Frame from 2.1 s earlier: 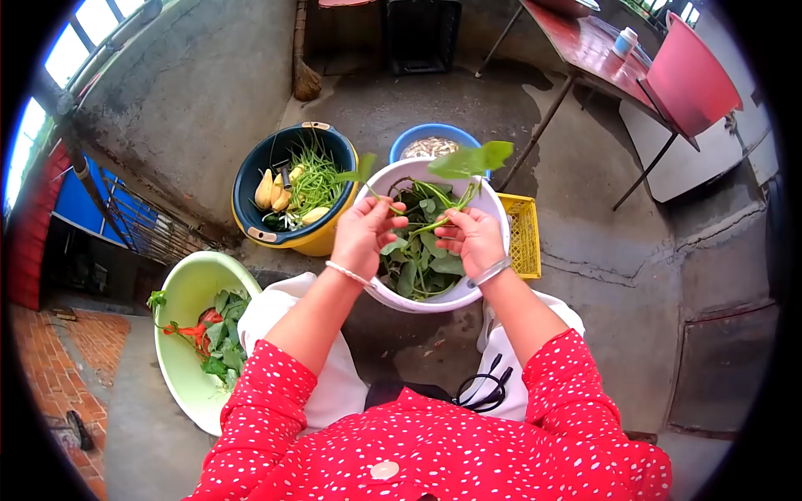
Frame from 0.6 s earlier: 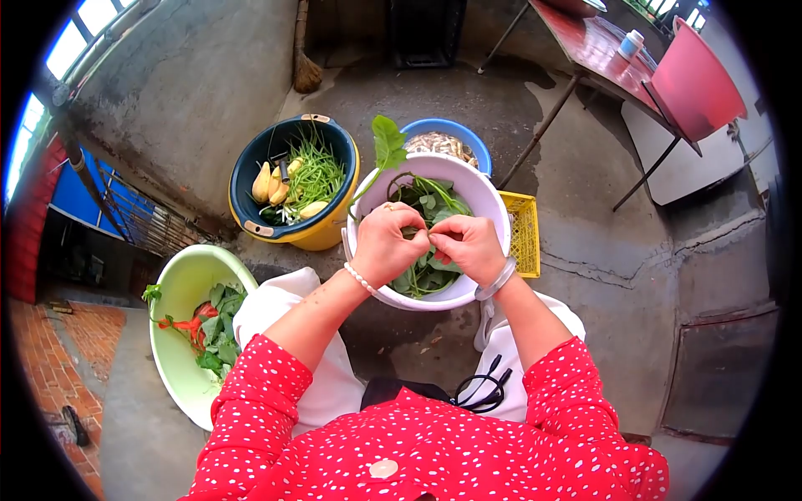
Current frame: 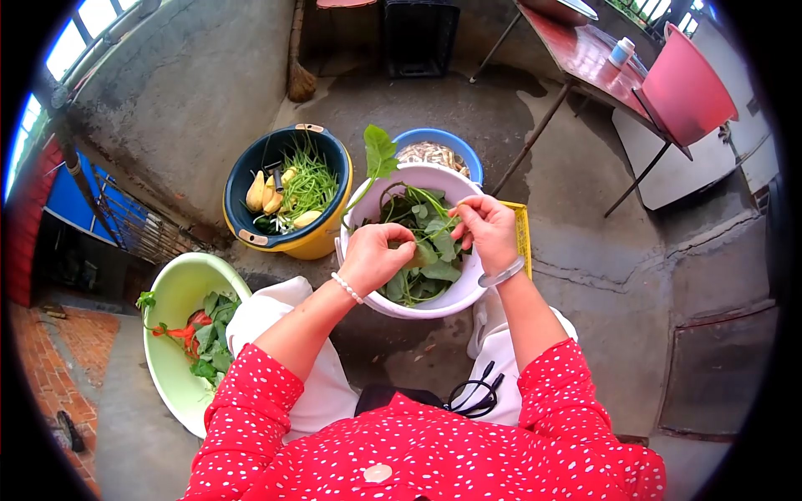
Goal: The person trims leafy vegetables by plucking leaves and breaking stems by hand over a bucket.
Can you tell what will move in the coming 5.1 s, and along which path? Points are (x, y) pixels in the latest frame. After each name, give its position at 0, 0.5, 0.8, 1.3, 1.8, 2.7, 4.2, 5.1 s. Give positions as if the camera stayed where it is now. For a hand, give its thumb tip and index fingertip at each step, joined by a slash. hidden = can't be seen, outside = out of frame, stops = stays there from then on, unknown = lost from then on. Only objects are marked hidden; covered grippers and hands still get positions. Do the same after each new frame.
thin green leaf stalk: (441, 228) (473, 215) (439, 227) (425, 238) (433, 234) stops
left hand: (412, 246)/(411, 243) (407, 243)/(414, 236) (428, 239)/(428, 242) (412, 242)/(409, 239) (421, 242)/(419, 243) (420, 229)/(415, 216) (424, 234)/(424, 231) (242, 225)/(243, 222)
right hand: (461, 206)/(457, 206) (498, 188)/(494, 188) (457, 208)/(452, 205) (441, 239)/(439, 238) (449, 224)/(446, 221) (428, 234)/(428, 236) (440, 235)/(437, 230) (444, 232)/(436, 224)

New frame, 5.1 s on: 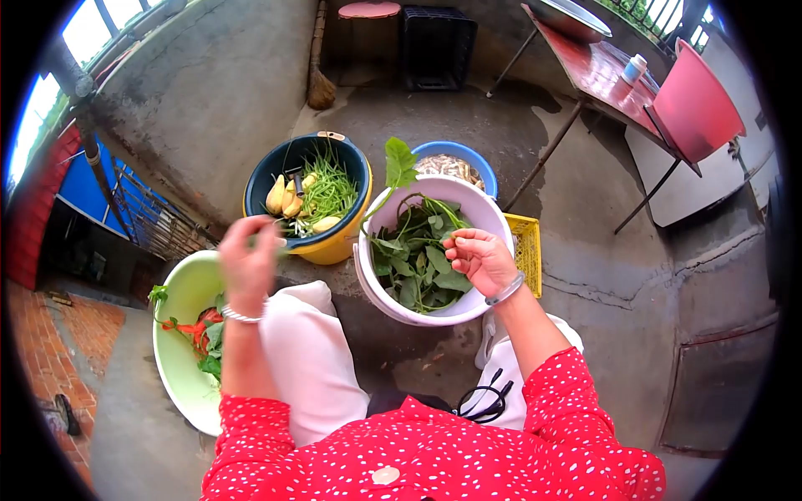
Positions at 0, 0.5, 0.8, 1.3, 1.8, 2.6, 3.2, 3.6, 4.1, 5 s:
long vine with a single leaf: (391, 189) (391, 189) (391, 189) (391, 189) (391, 189) (252, 215) (231, 356) hidden hidden hidden
thin green leaf stalk: (447, 239) (437, 250) (427, 254) (399, 262) hidden hidden hidden hidden hidden hidden
leafy vine sprig: hidden hidden hidden hidden hidden hidden hidden hidden (477, 219) (419, 183)
left hand: (270, 225)/(270, 223) (254, 270)/(248, 258) (422, 231)/(443, 247) (394, 239)/(409, 246) (360, 215)/(351, 199) (227, 211)/(231, 208) (226, 375)/(229, 378) (328, 197)/(326, 191) (435, 237)/(446, 231) (415, 224)/(417, 205)
right hand: (461, 242)/(454, 234) (450, 247)/(443, 240) (438, 260)/(429, 251) (419, 287)/(410, 271) (436, 269)/(430, 258) (484, 237)/(481, 234) (467, 248)/(463, 246) (491, 224)/(487, 221) (510, 216)/(507, 213) (502, 223)/(507, 214)

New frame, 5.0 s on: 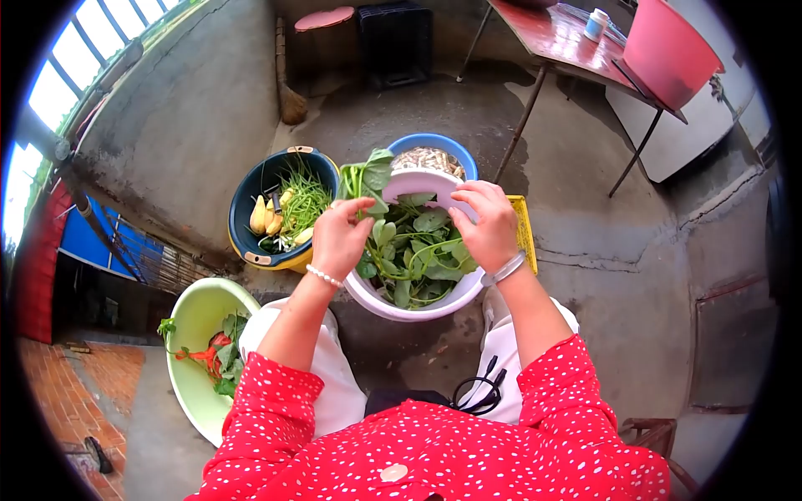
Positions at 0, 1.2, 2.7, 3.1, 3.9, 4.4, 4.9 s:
leafy vine sprig: (368, 182) (404, 201) (431, 132) (419, 215) (404, 249) stops
thin green leaf stalk: hidden hidden hidden hidden (432, 217) (409, 232) (410, 236)
left hand: (372, 223)/(371, 204) (418, 247)/(427, 257) (385, 247)/(386, 246) (375, 212)/(371, 209) (412, 243)/(415, 241) (403, 239)/(404, 236) (403, 239)/(402, 238)
right hand: (456, 206)/(459, 197) (440, 203)/(436, 211) (469, 198)/(467, 205) (440, 214)/(442, 223) (453, 190)/(450, 195) (418, 241)/(418, 240) (417, 240)/(417, 237)

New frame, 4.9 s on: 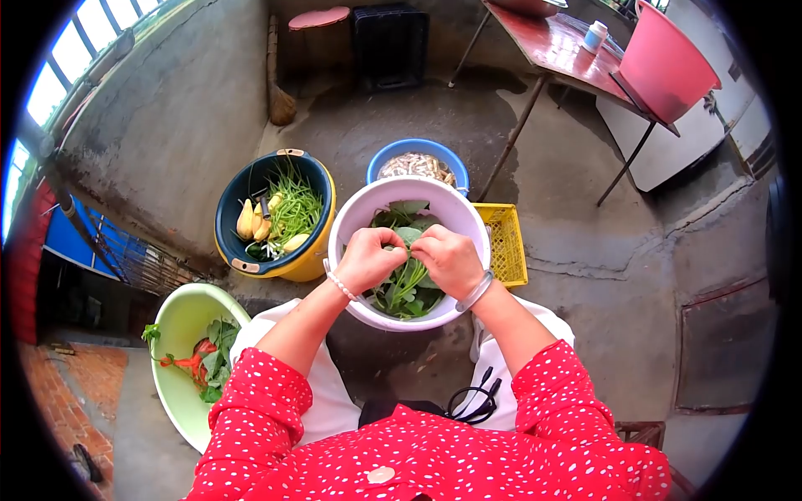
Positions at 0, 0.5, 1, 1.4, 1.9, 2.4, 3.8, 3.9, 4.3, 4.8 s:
thin green leaf stalk: (410, 249) (416, 246) (456, 223) (512, 191) (435, 229) (413, 236) (460, 220) (461, 221) (445, 233) (418, 243)
small green leaf: hidden hidden hidden hidden hidden hidden (346, 296) (312, 290) (210, 364) hidden
left hand: (402, 252)/(401, 251) (413, 250)/(415, 250) (408, 272)/(406, 274) (401, 288)/(404, 284) (424, 253)/(424, 252) (406, 238)/(405, 234) (350, 268)/(353, 268) (306, 258)/(309, 257) (204, 368)/(201, 364) (395, 265)/(390, 253)
right hand: (418, 254)/(418, 251) (421, 243)/(418, 240) (480, 193)/(479, 190) (529, 175)/(528, 174) (451, 206)/(447, 206) (419, 242)/(416, 233) (487, 192)/(481, 194) (486, 193)/(481, 194) (460, 206)/(456, 209) (436, 222)/(432, 222)

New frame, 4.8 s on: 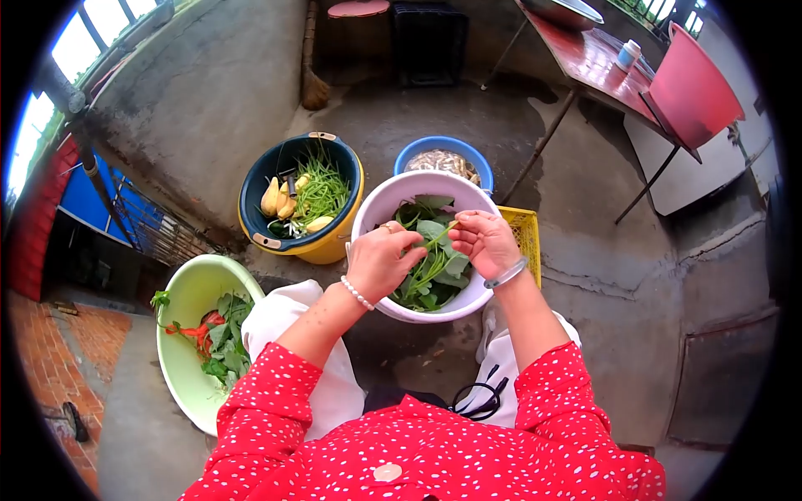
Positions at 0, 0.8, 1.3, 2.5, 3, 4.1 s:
thin green leaf stalk: (445, 233) (433, 244) (475, 225) (463, 222) (440, 241) (433, 246)
left hand: (421, 252)/(417, 240) (426, 256)/(424, 256) (427, 253)/(424, 248) (415, 240)/(415, 239) (422, 252)/(425, 241) (423, 255)/(427, 255)
right hand: (464, 215)/(460, 215) (440, 239)/(437, 239) (481, 205)/(477, 205) (474, 208)/(475, 207) (449, 225)/(452, 229) (441, 235)/(438, 235)

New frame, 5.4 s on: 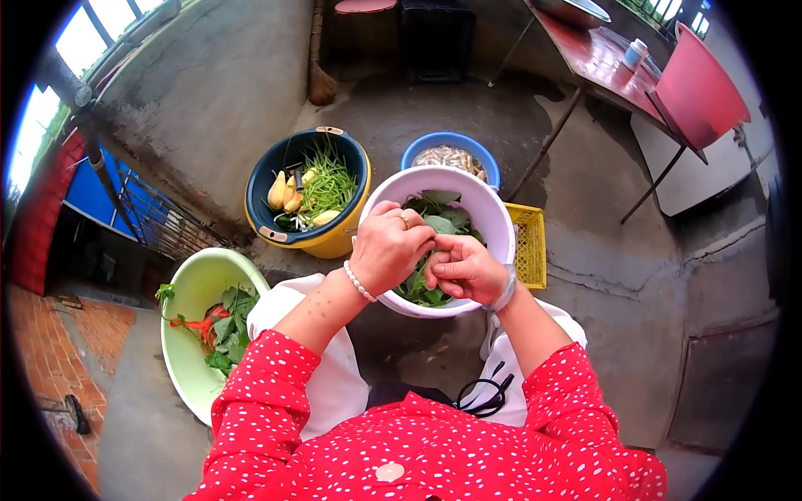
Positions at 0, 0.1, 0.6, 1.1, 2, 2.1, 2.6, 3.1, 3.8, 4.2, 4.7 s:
leafy vine sprig: (441, 254) (441, 254) (441, 254) (441, 254) (440, 201) (441, 197) (419, 190) (414, 193) (418, 199) (444, 221) (444, 221)
thin green leaf stalk: (435, 250) (436, 252) (483, 229) (504, 222) hidden hidden hidden hidden hidden hidden hidden
green stalk with a broad leaf: hidden hidden hidden hidden hidden hidden (441, 210) (429, 249) (437, 261) (468, 228) (463, 218)
left hand: (426, 244)/(429, 235) (426, 243)/(430, 238) (229, 336)/(219, 329) (400, 238)/(388, 236) (418, 231)/(416, 226) (426, 245)/(426, 233) (420, 230)/(414, 223) (425, 233)/(421, 226) (415, 233)/(414, 221) (446, 253)/(447, 253) (433, 251)/(437, 249)
right hand: (435, 266)/(416, 247) (437, 265)/(417, 245) (484, 210)/(474, 207) (504, 199)/(494, 193) (485, 217)/(478, 216) (467, 221)/(463, 222) (441, 232)/(440, 230) (433, 257)/(442, 250) (458, 232)/(457, 233) (476, 207)/(474, 212) (448, 247)/(449, 245)

